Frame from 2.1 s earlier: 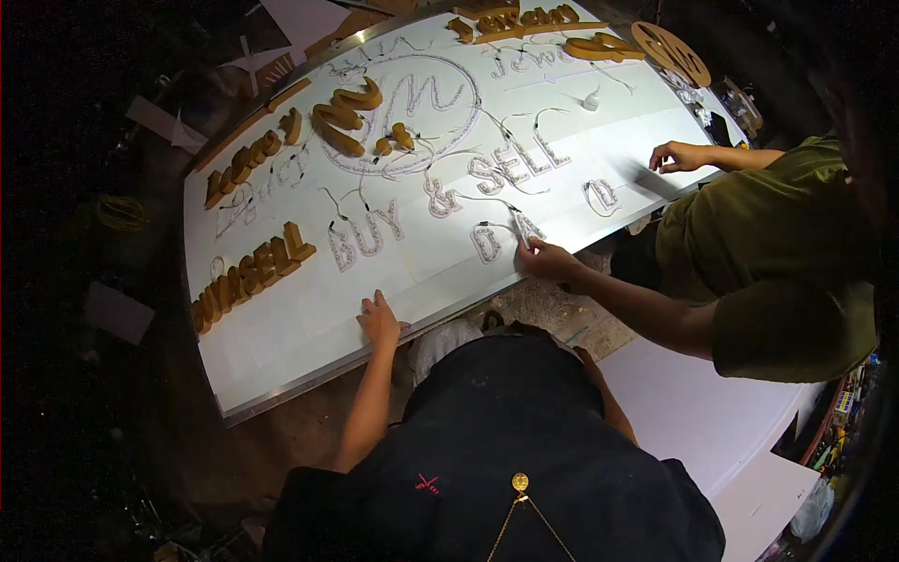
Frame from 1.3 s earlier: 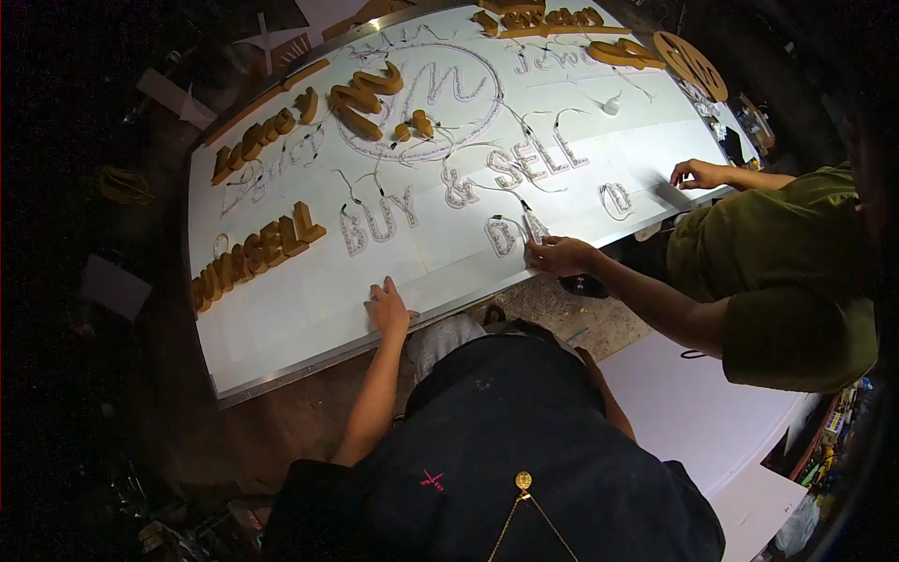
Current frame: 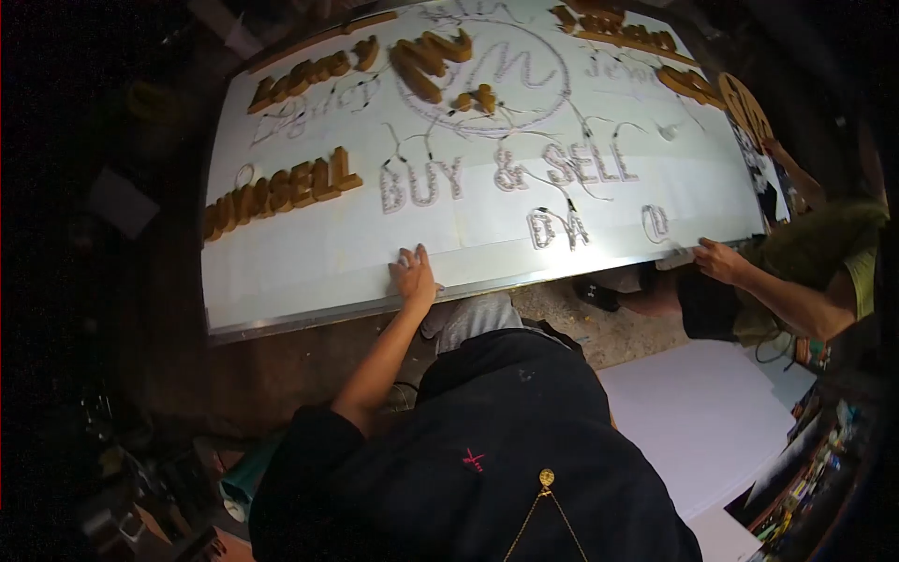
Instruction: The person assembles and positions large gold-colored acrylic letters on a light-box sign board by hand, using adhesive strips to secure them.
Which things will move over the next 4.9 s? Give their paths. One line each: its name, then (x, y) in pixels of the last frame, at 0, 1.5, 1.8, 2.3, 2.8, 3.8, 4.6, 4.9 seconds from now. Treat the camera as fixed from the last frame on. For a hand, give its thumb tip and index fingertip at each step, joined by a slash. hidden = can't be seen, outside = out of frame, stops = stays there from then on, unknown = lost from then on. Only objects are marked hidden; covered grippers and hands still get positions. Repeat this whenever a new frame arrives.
left hand: (439, 287)/(416, 245) (424, 289)/(420, 265) (428, 288)/(419, 262) (438, 293)/(412, 266) (438, 290)/(415, 262) (437, 286)/(414, 258) (440, 288)/(419, 264) (442, 290)/(420, 264)

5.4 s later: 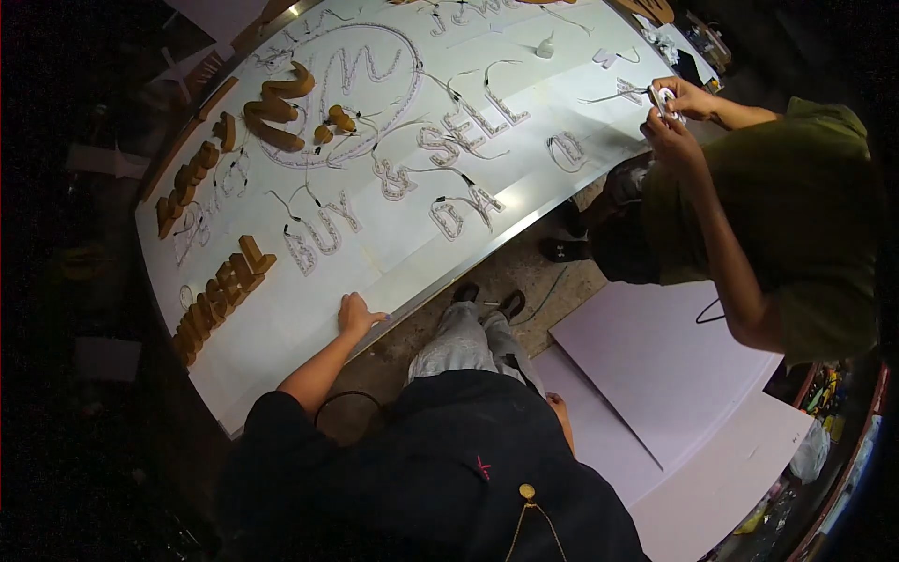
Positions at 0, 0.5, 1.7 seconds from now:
right hand: (545, 393)/(543, 393) (556, 385)/(555, 386) (568, 371)/(566, 372)

